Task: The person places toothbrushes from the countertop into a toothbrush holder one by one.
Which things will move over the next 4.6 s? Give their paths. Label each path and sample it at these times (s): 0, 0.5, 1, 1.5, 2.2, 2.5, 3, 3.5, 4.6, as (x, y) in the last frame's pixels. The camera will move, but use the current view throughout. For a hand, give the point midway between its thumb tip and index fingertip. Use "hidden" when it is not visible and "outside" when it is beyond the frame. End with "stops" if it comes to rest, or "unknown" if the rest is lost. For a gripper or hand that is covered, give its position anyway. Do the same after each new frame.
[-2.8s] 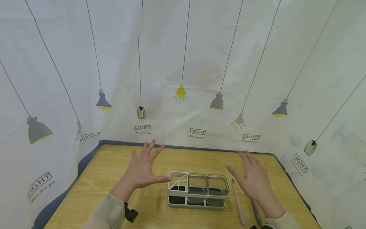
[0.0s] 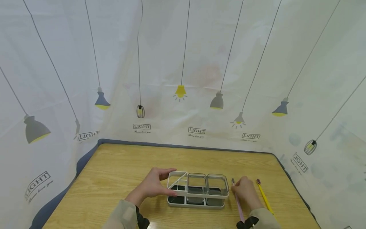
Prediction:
pink toothbrush: (238, 204) (239, 204) (241, 201) (246, 193) (241, 172) (237, 167) (228, 160) (205, 159) (184, 172)
right hand: (232, 184) (234, 186) (235, 181) (241, 171) (238, 153) (234, 148) (225, 144) (206, 145) (185, 160)

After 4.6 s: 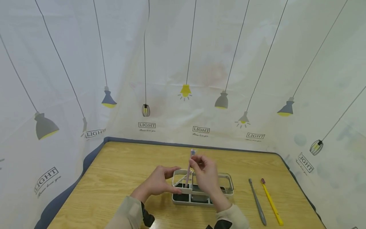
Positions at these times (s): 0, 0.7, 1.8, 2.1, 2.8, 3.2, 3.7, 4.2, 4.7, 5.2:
pink toothbrush: (189, 170) (186, 177) stops
gray toothbrush: (257, 202) (257, 202) (257, 202) (257, 202) (257, 202) (257, 200) (257, 201) (258, 201) (259, 191) (257, 176)
right hand: (190, 158) (186, 166) (205, 161) (230, 155) (249, 175) (251, 180) unknown

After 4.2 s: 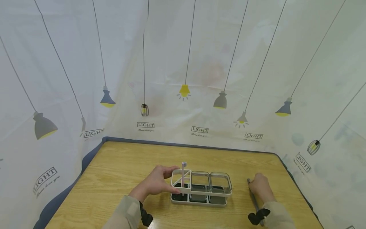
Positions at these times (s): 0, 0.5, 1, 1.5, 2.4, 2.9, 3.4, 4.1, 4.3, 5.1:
gray toothbrush: (254, 201) (255, 191) (251, 177) (237, 166) (197, 159) (190, 167) (188, 175) (187, 178) stops
right hand: (250, 181) (251, 171) (247, 155) (236, 146) (200, 143) (193, 152) (189, 164) (188, 170) (188, 170) (211, 163)

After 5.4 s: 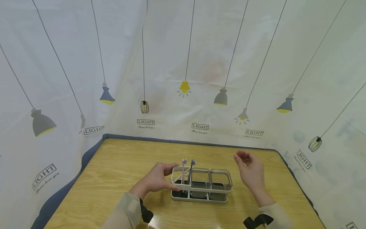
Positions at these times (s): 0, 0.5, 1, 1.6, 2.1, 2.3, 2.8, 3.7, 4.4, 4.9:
yellow toothbrush: (269, 199) (269, 199) (269, 199) (270, 199) (270, 198) (270, 196) (268, 190) (251, 164) (223, 155) (212, 152)
right hand: (234, 152) (259, 166) (262, 179) (261, 180) (261, 177) (261, 175) (259, 167) (248, 145) (224, 139) (214, 138)

